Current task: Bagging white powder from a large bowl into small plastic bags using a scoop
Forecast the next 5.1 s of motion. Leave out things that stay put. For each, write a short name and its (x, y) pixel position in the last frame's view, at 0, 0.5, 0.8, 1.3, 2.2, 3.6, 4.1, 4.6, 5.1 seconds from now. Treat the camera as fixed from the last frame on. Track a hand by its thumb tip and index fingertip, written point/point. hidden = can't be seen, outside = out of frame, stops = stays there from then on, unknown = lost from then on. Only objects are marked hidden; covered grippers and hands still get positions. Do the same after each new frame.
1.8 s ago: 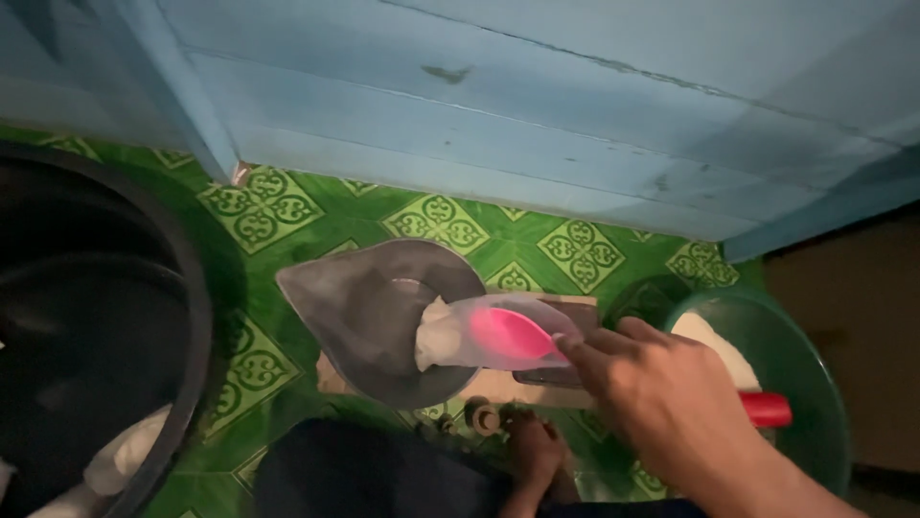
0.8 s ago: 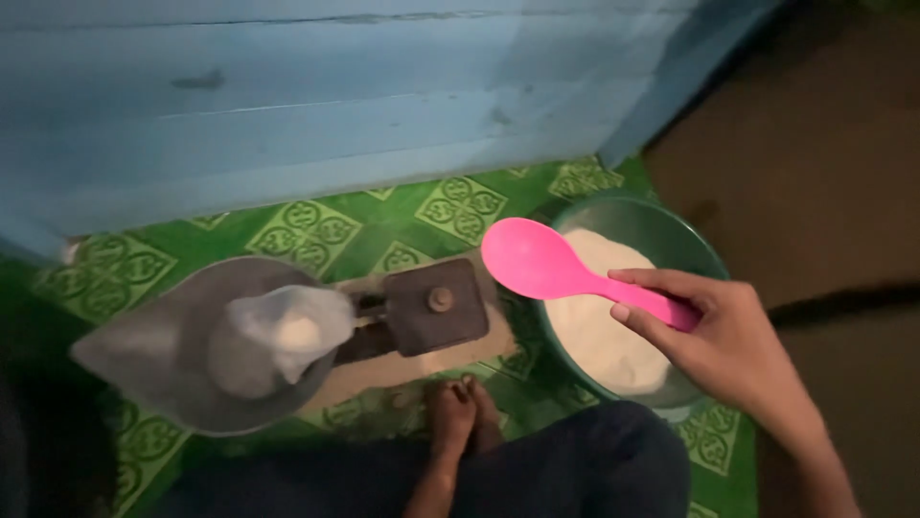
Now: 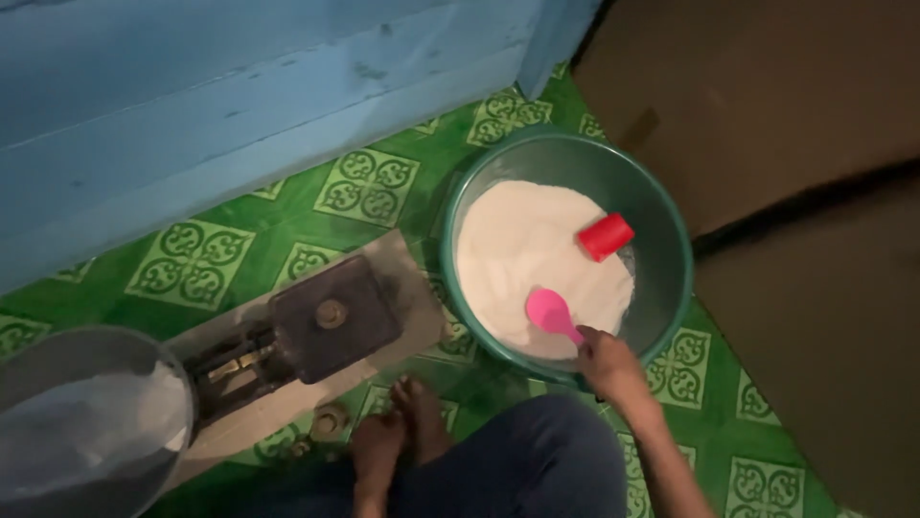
pink plastic spoon: (556, 318) (537, 305) (537, 297) (555, 296) (556, 300) (151, 499) outside outside outside
left hand: (398, 409)/(397, 437) (404, 379)/(407, 382) (389, 414)/(383, 434) (390, 414)/(381, 432) (386, 420)/(388, 430) (406, 392)/(408, 402) (388, 396)/(392, 410) (404, 386)/(411, 401) (391, 388)/(403, 402)
right hand: (585, 348)/(576, 328) (557, 342)/(549, 315) (563, 337)/(550, 303) (579, 334)/(575, 307) (582, 335)/(580, 317) outside/(219, 482) outside/(41, 504) outside/(37, 467) outside

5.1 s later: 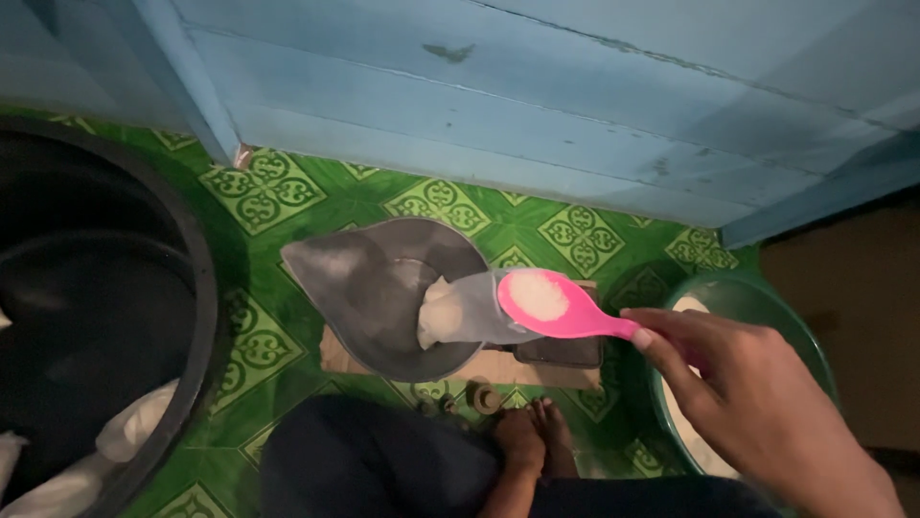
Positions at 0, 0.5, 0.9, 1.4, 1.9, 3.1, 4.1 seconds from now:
pink plastic spoon: (578, 314) (558, 306) (549, 306) (541, 312) (535, 314) (536, 303) (538, 305)
right hand: (633, 340)/(624, 324) (606, 329)/(599, 311) (587, 326)/(587, 309) (578, 332)/(579, 317) (575, 334)/(571, 319) (575, 324)/(579, 318) (588, 331)/(570, 304)

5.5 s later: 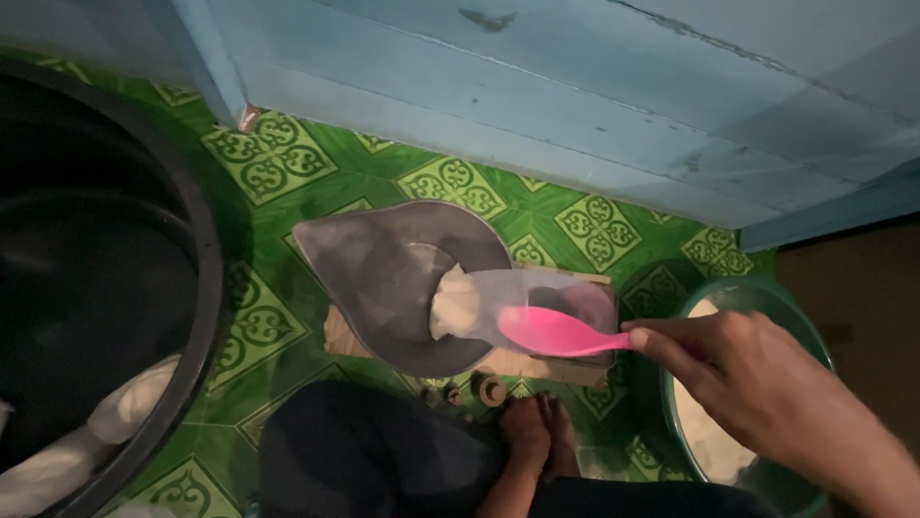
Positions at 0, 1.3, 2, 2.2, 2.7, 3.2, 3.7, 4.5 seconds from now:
pink plastic spoon: (575, 338) (646, 329) (851, 427) (840, 445) (766, 442) (726, 429) (729, 406) (761, 413)
left hand: (535, 405)/(538, 415) (539, 407)/(537, 416) (522, 419)/(516, 422) (532, 418)/(524, 423) (550, 410)/(543, 405) (557, 406)/(553, 398) (566, 405)/(563, 399) (603, 448)/(591, 424)
right hand: (638, 339)/(627, 339) (722, 392)/(700, 348) (908, 494)/(896, 454) (888, 499)/(867, 467) (776, 489)/(774, 464) (723, 477)/(729, 446) (732, 458)/(725, 420) (770, 447)/(759, 434)

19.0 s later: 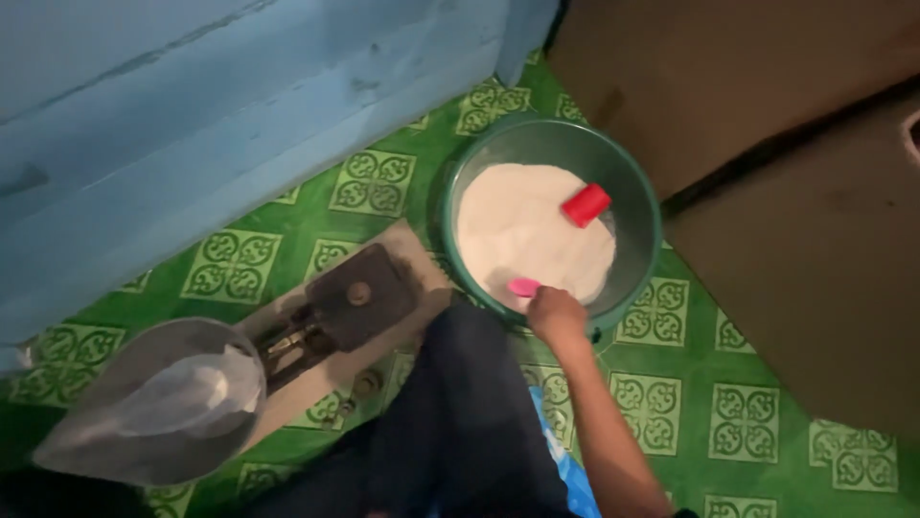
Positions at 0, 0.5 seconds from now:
right hand: (534, 303)/(537, 303) (500, 290)/(514, 282)

